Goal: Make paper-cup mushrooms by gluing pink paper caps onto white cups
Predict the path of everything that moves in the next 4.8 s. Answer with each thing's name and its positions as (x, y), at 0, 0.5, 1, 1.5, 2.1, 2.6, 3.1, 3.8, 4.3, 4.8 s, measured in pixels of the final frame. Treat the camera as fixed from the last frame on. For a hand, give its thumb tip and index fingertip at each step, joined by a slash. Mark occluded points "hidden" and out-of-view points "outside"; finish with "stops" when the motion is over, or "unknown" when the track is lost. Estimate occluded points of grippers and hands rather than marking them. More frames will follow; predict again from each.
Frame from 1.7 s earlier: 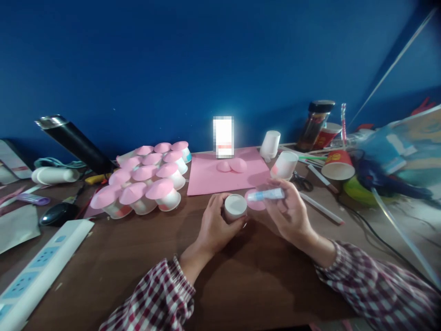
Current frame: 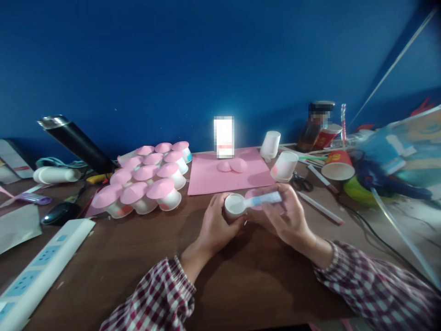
glue tube: (265, 199) (268, 195) (267, 199) (265, 200) (277, 183) (292, 199) (306, 188) (317, 194) stops
left hand: (243, 215)/(236, 197) (242, 216)/(235, 197) (243, 216)/(236, 197) (243, 215)/(235, 197) (244, 214)/(233, 196) (242, 214)/(233, 195) (241, 213)/(229, 192) (240, 213)/(229, 190) (246, 219)/(229, 188) (235, 212)/(226, 186)
right hand: (263, 204)/(268, 193) (266, 199)/(270, 191) (263, 205)/(265, 194) (262, 206)/(260, 193) (277, 185)/(275, 177) (299, 201)/(295, 196) (312, 191)/(309, 188) (264, 199)/(265, 192) (257, 204)/(261, 195) unknown

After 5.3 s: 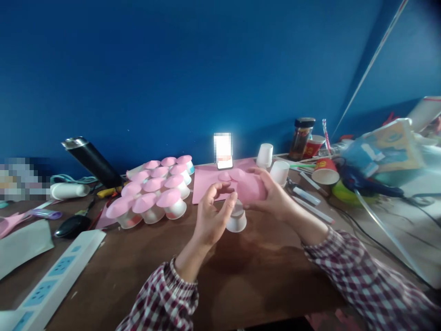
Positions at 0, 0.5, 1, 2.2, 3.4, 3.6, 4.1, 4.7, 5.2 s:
pink paper cap: (249, 188) (236, 199) (234, 203) (237, 208) stops
left hand: (233, 193)/(229, 186) (233, 194)/(225, 190) (232, 196)/(223, 194) (236, 201)/(227, 198) (238, 204)/(227, 197) stops
right hand: (242, 205)/(246, 171) (241, 193)/(239, 188) (238, 195)/(238, 190) (238, 199)/(240, 194) (237, 214)/(237, 196) (238, 213)/(237, 196) (240, 206)/(237, 196) (239, 207)/(237, 195) (238, 213)/(236, 196)

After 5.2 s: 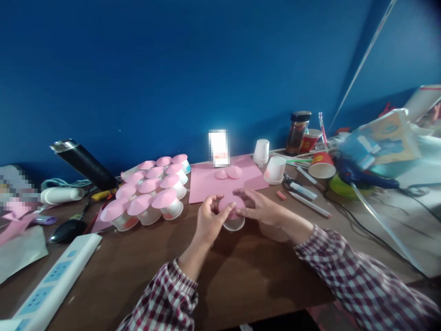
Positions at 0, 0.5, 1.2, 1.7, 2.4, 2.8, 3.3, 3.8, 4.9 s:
white paper cup: (234, 222) (234, 222) (234, 222) (235, 224) (235, 222) (234, 222) (231, 216) (226, 212) (120, 244)
pink paper cap: (232, 206) (232, 207) (233, 207) (234, 207) (231, 206) (231, 205) (230, 201) (227, 198) (102, 236)
left hand: (234, 203)/(224, 197) (235, 203)/(225, 197) (225, 199)/(225, 199) (226, 199)/(225, 199) (233, 205)/(217, 193) (237, 208)/(221, 195) (240, 212)/(220, 193) (233, 207)/(219, 197) (121, 235)/(101, 235)
right hand: (234, 211)/(233, 194) (235, 208)/(233, 194) (237, 209)/(233, 195) (239, 221)/(232, 196) (235, 224)/(228, 203) (233, 223)/(229, 204) (238, 218)/(233, 202) (234, 219)/(231, 198) (235, 216)/(232, 203)

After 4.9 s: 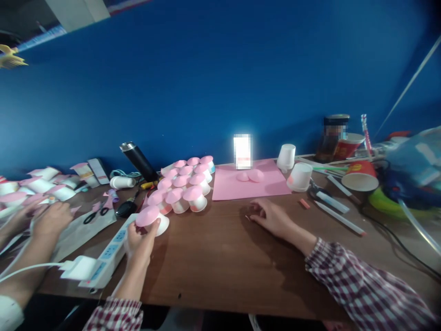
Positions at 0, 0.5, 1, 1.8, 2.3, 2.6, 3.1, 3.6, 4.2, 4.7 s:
white paper cup: (300, 177) (300, 177) (302, 176) (304, 172) (308, 171) (311, 170) (328, 162) (314, 166) (326, 159) (273, 186)
left hand: (160, 217)/(147, 215) (162, 218)/(140, 218) (216, 212)/(202, 199) (286, 185)/(282, 178) (295, 175)/(290, 174) unknown
right hand: (253, 217)/(251, 204) (252, 214)/(250, 202) (301, 173)/(314, 158) (302, 170)/(320, 157) (303, 172)/(323, 156) (308, 171)/(324, 158) (321, 165)/(352, 149) (309, 168)/(328, 155) (328, 161)/(348, 152) (278, 185)/(278, 174)

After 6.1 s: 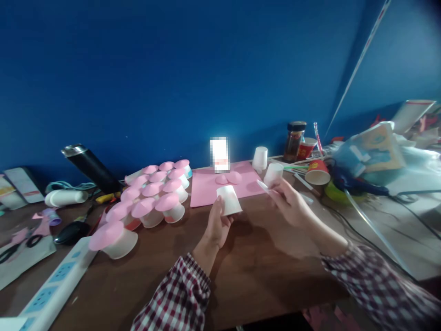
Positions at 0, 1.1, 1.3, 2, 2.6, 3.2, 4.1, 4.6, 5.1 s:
white marker with red end: (269, 190) (258, 213) stops
right hand: (269, 191)/(268, 191) (246, 210)/(243, 207) stops

